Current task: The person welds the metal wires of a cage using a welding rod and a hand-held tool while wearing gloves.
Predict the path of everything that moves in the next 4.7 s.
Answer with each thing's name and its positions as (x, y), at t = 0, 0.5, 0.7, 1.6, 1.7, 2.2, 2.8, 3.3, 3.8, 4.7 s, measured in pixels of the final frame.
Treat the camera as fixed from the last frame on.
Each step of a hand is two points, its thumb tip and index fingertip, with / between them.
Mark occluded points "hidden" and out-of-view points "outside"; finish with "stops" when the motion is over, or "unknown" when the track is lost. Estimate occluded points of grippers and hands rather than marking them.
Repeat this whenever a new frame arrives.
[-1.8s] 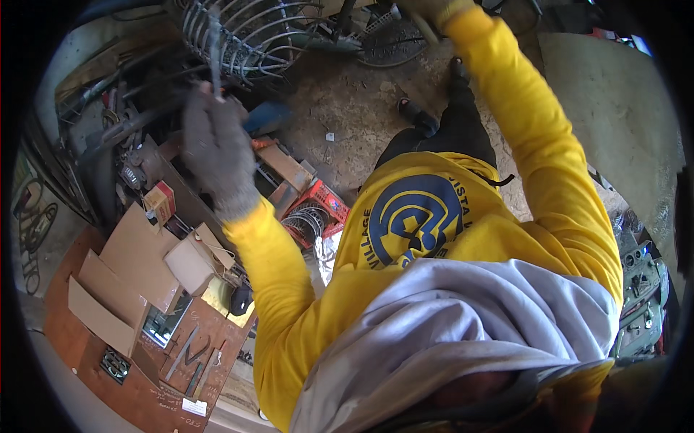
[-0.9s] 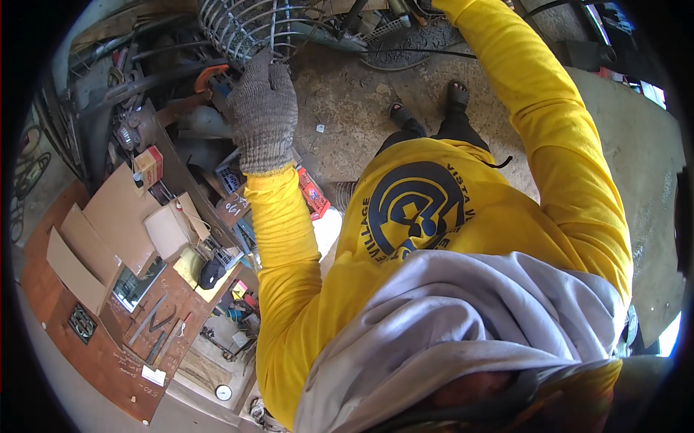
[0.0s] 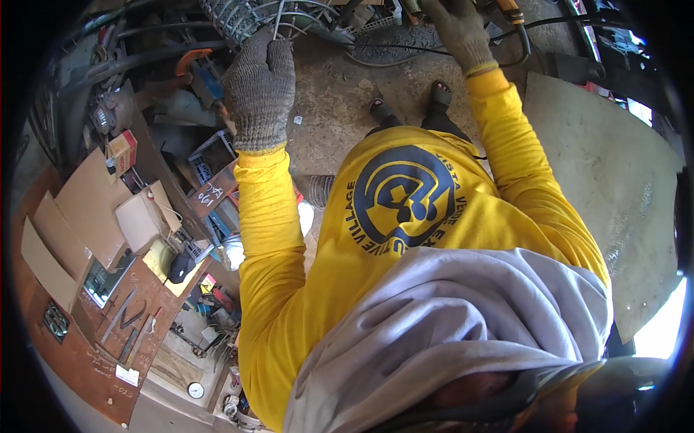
right hand: outside (409, 41)/(422, 18) (417, 31)/(431, 11) (333, 9)/(306, 20) outside/(295, 5) outside/(293, 3) (331, 5)/(309, 17) stops

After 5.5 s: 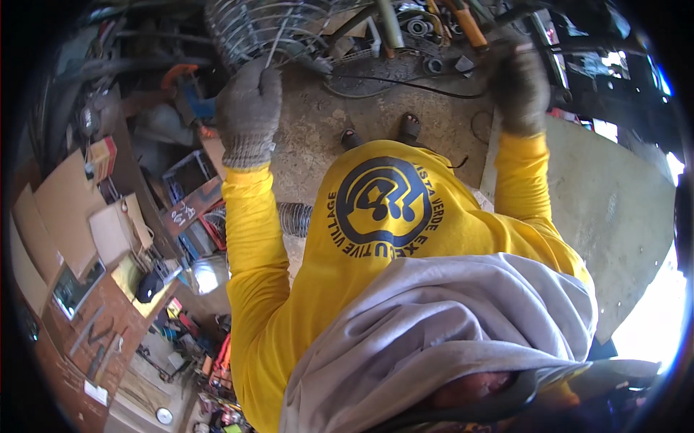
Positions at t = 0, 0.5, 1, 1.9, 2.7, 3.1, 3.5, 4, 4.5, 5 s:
thin metal welding rod: (276, 41) (267, 49) (271, 43) (269, 44) (266, 50) stops
gray welding electrode holder with cable: hidden hidden hidden (434, 58) (388, 64) (385, 64) (384, 64) (389, 74) (387, 66) (381, 67)
left hand: (269, 73)/(261, 68) (265, 77)/(259, 70) (271, 70)/(265, 64) (266, 73)/(260, 65) (265, 77)/(256, 67) (266, 76)/(257, 66) (266, 76)/(257, 66) (260, 96)/(248, 82) (264, 76)/(257, 65) (263, 79)/(255, 72)
right hand: (507, 51)/(490, 34) (568, 27)/(578, 40) unknown

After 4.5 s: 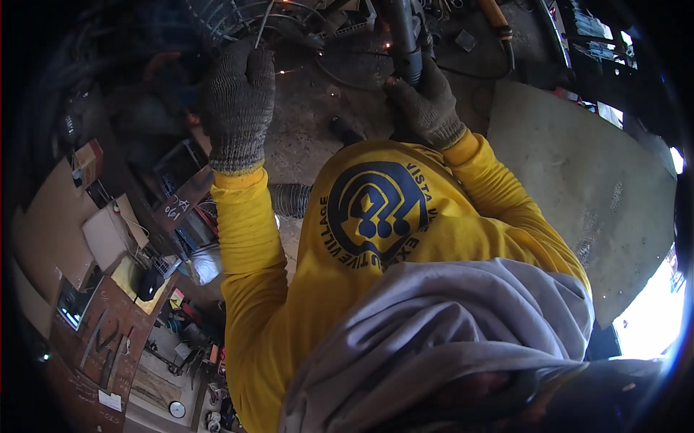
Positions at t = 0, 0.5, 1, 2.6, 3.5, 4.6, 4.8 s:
left hand: (264, 52)/(255, 39) (261, 55)/(251, 47) (257, 56)/(251, 42) (253, 64)/(244, 50) (266, 54)/(256, 39) stops
right hand: (388, 82)/(397, 61) (385, 79)/(391, 58) (386, 84)/(388, 54) (381, 81)/(383, 51) (379, 84)/(391, 60) (385, 75)/(394, 53) (382, 82)/(391, 62)

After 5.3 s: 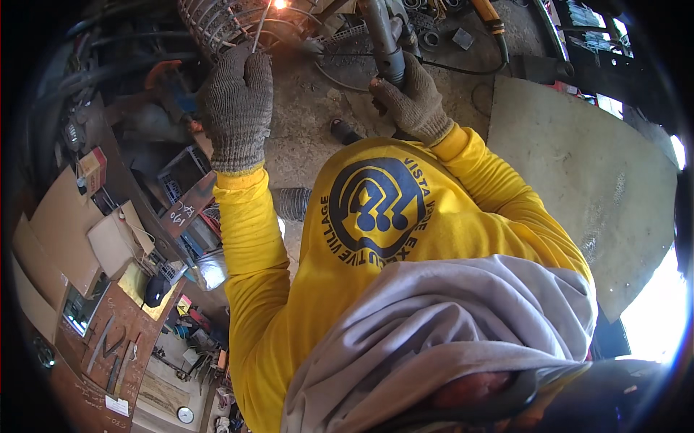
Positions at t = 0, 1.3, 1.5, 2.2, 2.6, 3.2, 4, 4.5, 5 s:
round wire cage: (241, 19) (241, 19) (241, 19) (241, 19) (241, 19) (187, 33) (199, 30) (194, 22) (196, 21)
thin metal welding rod: (261, 28) (260, 25) (257, 25) (200, 52) (181, 68) (123, 24) outside outside outside
metal-handled hammer: hidden outside outside outside outside outside (307, 42) (285, 43) (297, 45)
gray welding electrode holder with cable: (385, 45) (540, 23) (595, 32) hidden hidden hidden hidden hidden hidden
left hand: (260, 56)/(250, 45) (258, 51)/(254, 42) (255, 54)/(251, 43) (200, 78)/(193, 70) (180, 111)/(176, 104) (139, 31)/(127, 32) outside stops
right hand: (373, 82)/(381, 68) (499, 44)/(508, 30) (545, 38)/(557, 32) unknown

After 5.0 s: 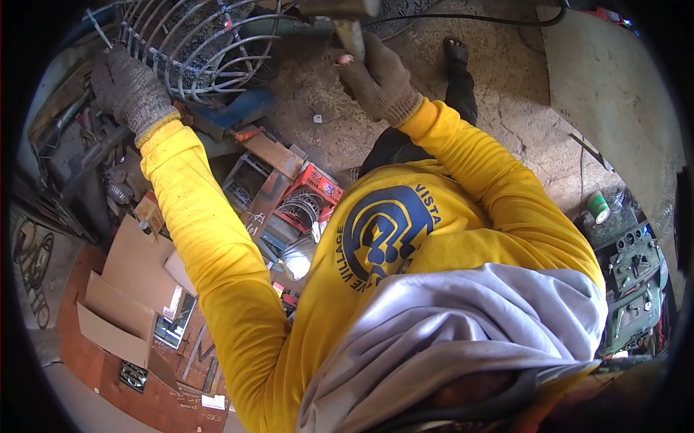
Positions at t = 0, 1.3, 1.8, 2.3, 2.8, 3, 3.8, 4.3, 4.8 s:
round wire cage: (197, 41) (197, 45) (195, 44) (197, 42) (202, 34) (198, 36) (212, 44) stops
thin metal welding rod: (100, 29) (97, 30) (97, 31) (99, 31) (108, 32) (112, 34) (207, 121) (220, 112) (223, 98)
metal-handled hammer: (347, 24) (328, 30) (336, 23) (359, 13) outside outside outside stops
left hand: (119, 45)/(110, 48) (115, 47)/(109, 51) (117, 46)/(109, 50) (117, 46)/(111, 48) (122, 41)/(116, 41) (123, 38)/(119, 39) (222, 169)/(211, 153) (226, 155)/(216, 136) (228, 150)/(215, 127)
right hand: (335, 62)/(343, 46) (335, 61)/(330, 50) (340, 56)/(331, 49) (351, 28)/(350, 9) outside outside (415, 68)/(408, 41) (409, 91)/(407, 67) (427, 87)/(424, 65)

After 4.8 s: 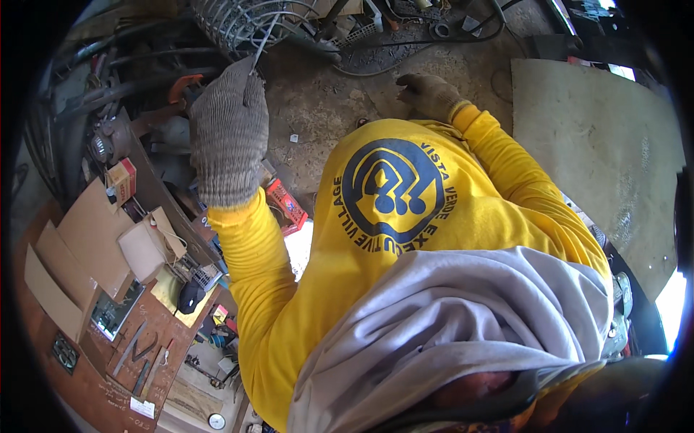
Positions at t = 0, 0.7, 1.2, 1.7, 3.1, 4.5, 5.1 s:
thin metal welding rod: (266, 39) (266, 24) (263, 31) (260, 36) (269, 31) stops
left hand: (251, 75)/(247, 59) (271, 65)/(260, 47) (267, 59)/(254, 48) (262, 67)/(253, 56) (275, 53)/(263, 45) (268, 60)/(261, 48) (273, 61)/(262, 51)
right hand: (401, 96)/(401, 82) (423, 85)/(421, 74) (409, 83)/(406, 68) unknown

